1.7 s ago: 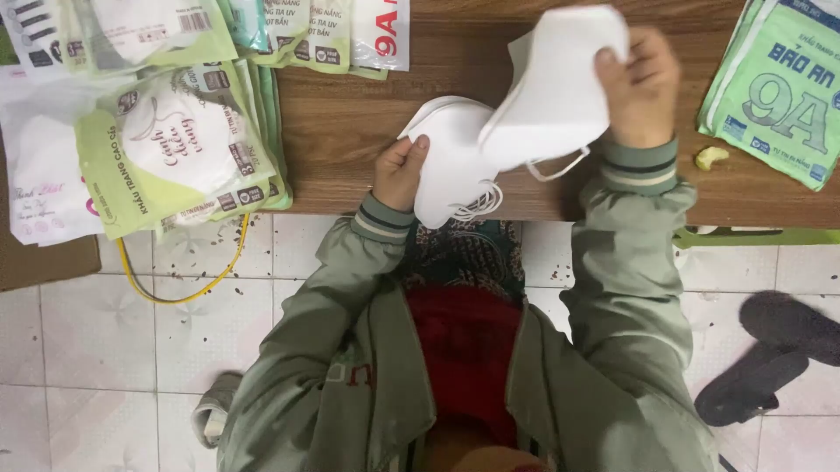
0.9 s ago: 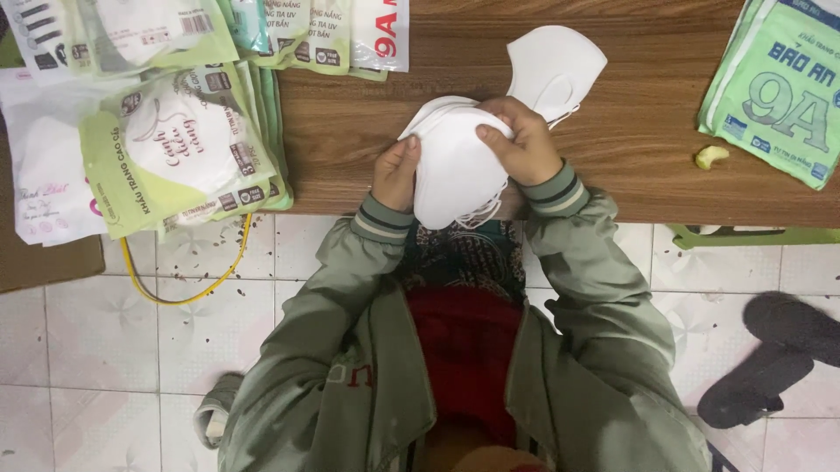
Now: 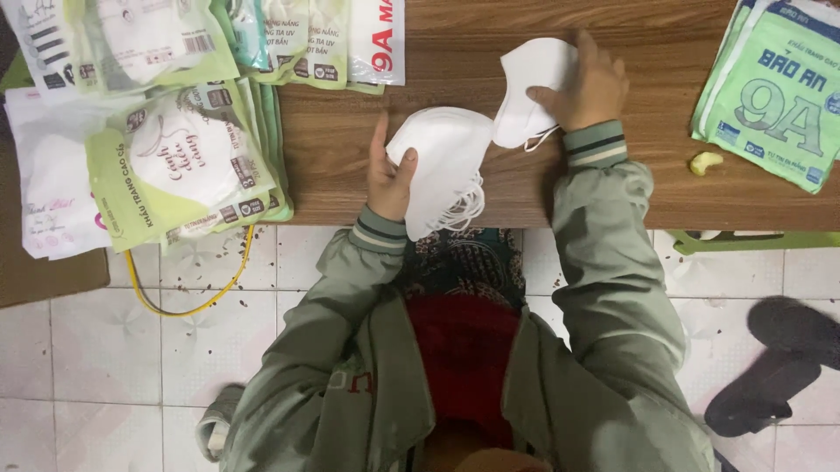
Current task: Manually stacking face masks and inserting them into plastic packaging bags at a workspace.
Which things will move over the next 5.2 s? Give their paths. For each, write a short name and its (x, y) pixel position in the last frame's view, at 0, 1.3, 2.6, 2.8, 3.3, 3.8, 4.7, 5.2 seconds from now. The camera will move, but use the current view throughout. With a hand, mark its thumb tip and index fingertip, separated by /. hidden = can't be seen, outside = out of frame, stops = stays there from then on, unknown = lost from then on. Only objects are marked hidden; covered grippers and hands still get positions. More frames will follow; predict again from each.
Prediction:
stack of white face masks: (441, 168) (449, 170) (451, 172) (450, 177) (458, 196) (457, 173) (473, 180) (467, 180)
white folded face mask: (535, 87) (537, 80) (458, 187) (488, 199) hidden hidden hidden hidden
left hand: (411, 150)/(382, 115) (429, 160)/(433, 148) (411, 147)/(426, 146) (425, 152)/(425, 138) (440, 162)/(439, 140) (409, 152)/(431, 135) (427, 151)/(447, 148) (420, 150)/(445, 144)
right hand: (530, 92)/(584, 30) (563, 72)/(597, 7) (498, 118)/(491, 110) (482, 137)/(472, 121) (479, 199)/(487, 180) (473, 190)/(497, 147) (484, 153)/(483, 137) (467, 176)/(482, 146)

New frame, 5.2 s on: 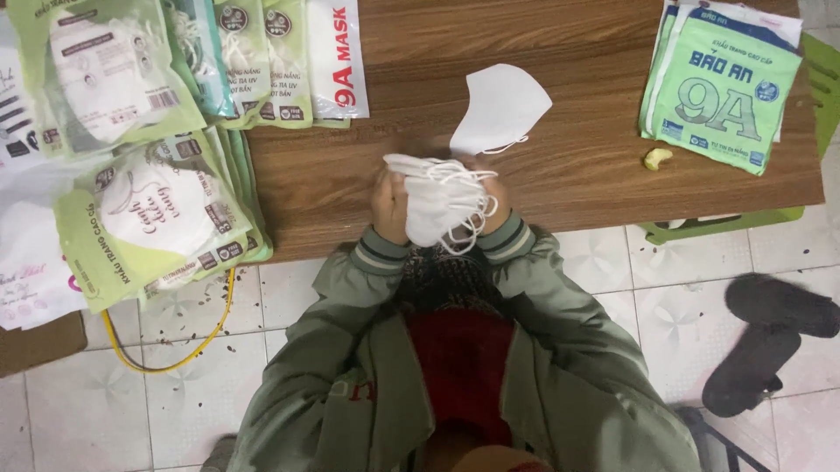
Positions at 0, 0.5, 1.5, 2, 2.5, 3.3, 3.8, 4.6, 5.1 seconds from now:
stack of white face masks: (438, 199) (432, 195) (408, 184) stops
left hand: (389, 177)/(412, 168) (381, 194)/(400, 171) (388, 160)/(411, 151) (383, 160)/(405, 151) stops
right hand: (438, 196)/(448, 166) (443, 220)/(448, 194) (455, 195)/(456, 162) (466, 187)/(458, 163) (455, 181)/(462, 144) (461, 180)/(459, 160) (450, 186)/(453, 161) (448, 199)/(449, 174) (442, 187)/(454, 146)

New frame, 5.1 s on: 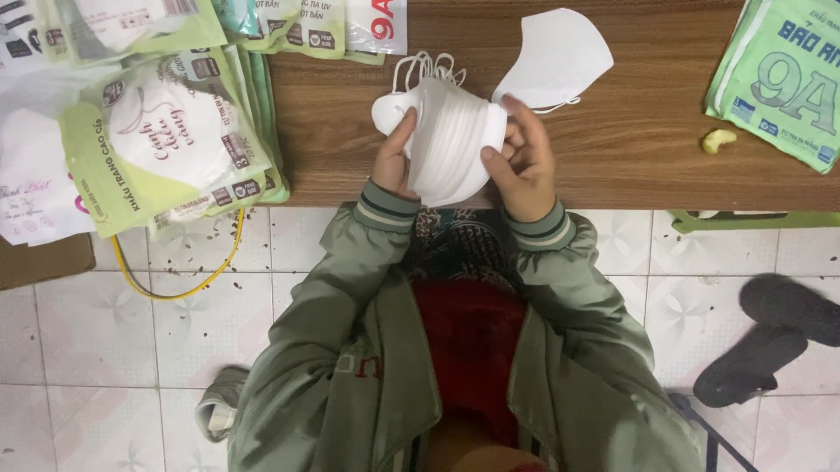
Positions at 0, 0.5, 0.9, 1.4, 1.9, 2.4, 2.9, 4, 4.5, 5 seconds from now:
right hand: (486, 148)/(505, 101) (480, 162)/(486, 133) (489, 151)/(490, 127) (480, 166)/(490, 130) (485, 161)/(491, 129) (498, 148)/(490, 136) (491, 146)/(493, 141) (492, 151)/(498, 121) (484, 159)/(493, 126) (487, 153)/(495, 127)

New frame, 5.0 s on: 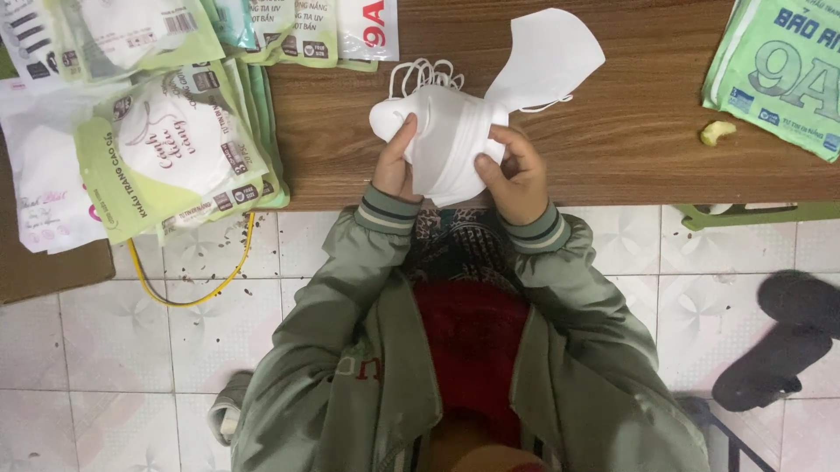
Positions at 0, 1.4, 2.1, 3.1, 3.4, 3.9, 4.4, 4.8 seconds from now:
stack of white face masks: (444, 139) (445, 140) (445, 140) (447, 138) (460, 141) (465, 147) (470, 145) (436, 137)
left hand: (415, 112)/(435, 102) (418, 114)/(438, 103) (417, 115)/(436, 103) (428, 137)/(412, 117) (458, 155)/(443, 118) (457, 150)/(446, 115) (471, 161)/(452, 126) (454, 157)/(437, 133)
right hand: (479, 154)/(486, 128) (488, 151)/(486, 128) (487, 153)/(495, 120) (484, 154)/(526, 93) (470, 164)/(505, 109) (473, 155)/(489, 130) (469, 155)/(487, 117) (488, 146)/(521, 104)

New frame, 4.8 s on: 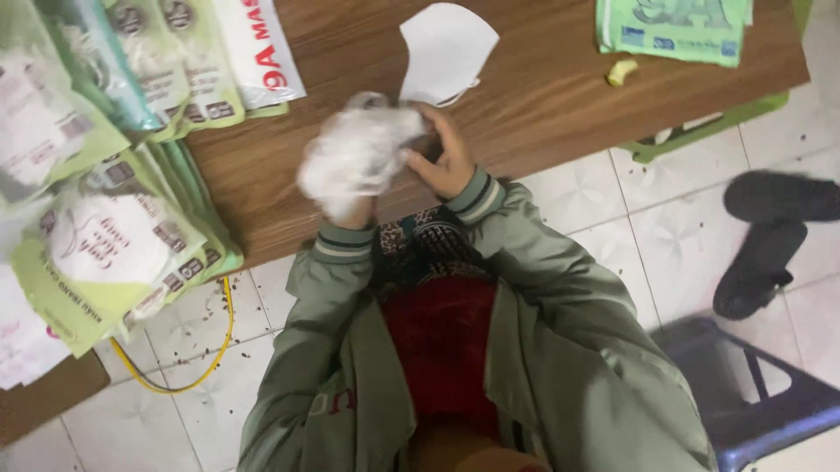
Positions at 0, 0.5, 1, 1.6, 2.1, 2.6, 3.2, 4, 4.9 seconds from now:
stack of white face masks: (357, 155) (327, 139) (341, 134) (348, 136) (347, 139) (347, 138) (344, 137) (327, 152) (501, 54)
white folded face mask: (446, 51) (446, 51) (440, 6) (402, 14) stops
green Bao An 9A packaging bag: (676, 16) (676, 16) (676, 16) (666, 2) outside outside outside (370, 76) (360, 128)
left hand: (380, 168)/(357, 150) (358, 146)/(369, 161) (359, 159)/(366, 158) (369, 158)/(377, 184) (366, 158)/(369, 152) (364, 163)/(363, 152) (360, 163)/(362, 153) (373, 162)/(361, 157) (346, 180)/(350, 175)
right hand: (402, 149)/(418, 102) (395, 131)/(396, 105) (423, 63)/(417, 45) (655, 36)/(651, 11) (623, 48)/(637, 48) (620, 48)/(622, 47) (556, 15)/(552, 11) (358, 166)/(335, 113) (504, 63)/(523, 40)

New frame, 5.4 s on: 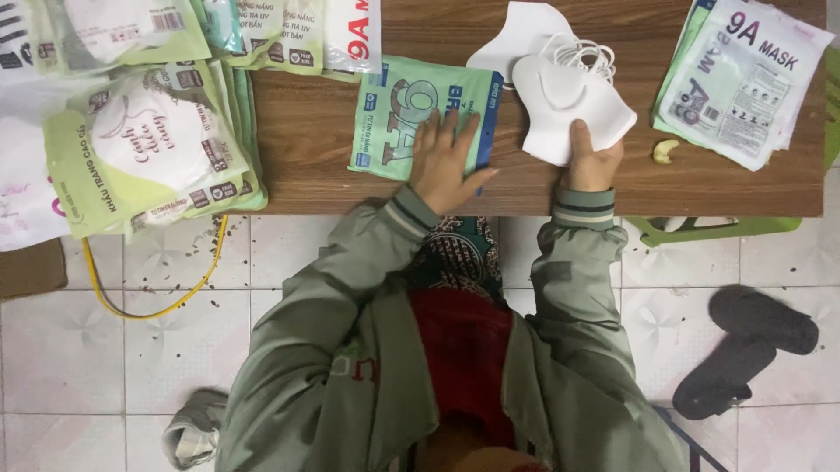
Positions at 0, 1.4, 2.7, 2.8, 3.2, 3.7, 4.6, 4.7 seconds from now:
stack of white face masks: (572, 105) (565, 107) (530, 148) (530, 148) (530, 148) (530, 148) (521, 153) (521, 155)
green Bao An 9A packaging bag: (424, 121) (407, 122) (390, 156) (390, 154) (390, 164) (384, 156) stops
left hand: (497, 166)/(476, 112) (448, 145)/(453, 124) (434, 166)/(439, 144) (431, 162)/(439, 143) (442, 178)/(453, 161) (419, 161)/(430, 148) (408, 149)/(419, 131) (411, 150)/(422, 131)
right hand: (575, 112)/(597, 101) (574, 115)/(591, 103) (456, 184)/(436, 165) (448, 182)/(437, 181) (424, 188)/(424, 189) (450, 179)/(449, 171) (528, 153)/(584, 117) (530, 150)/(560, 136)

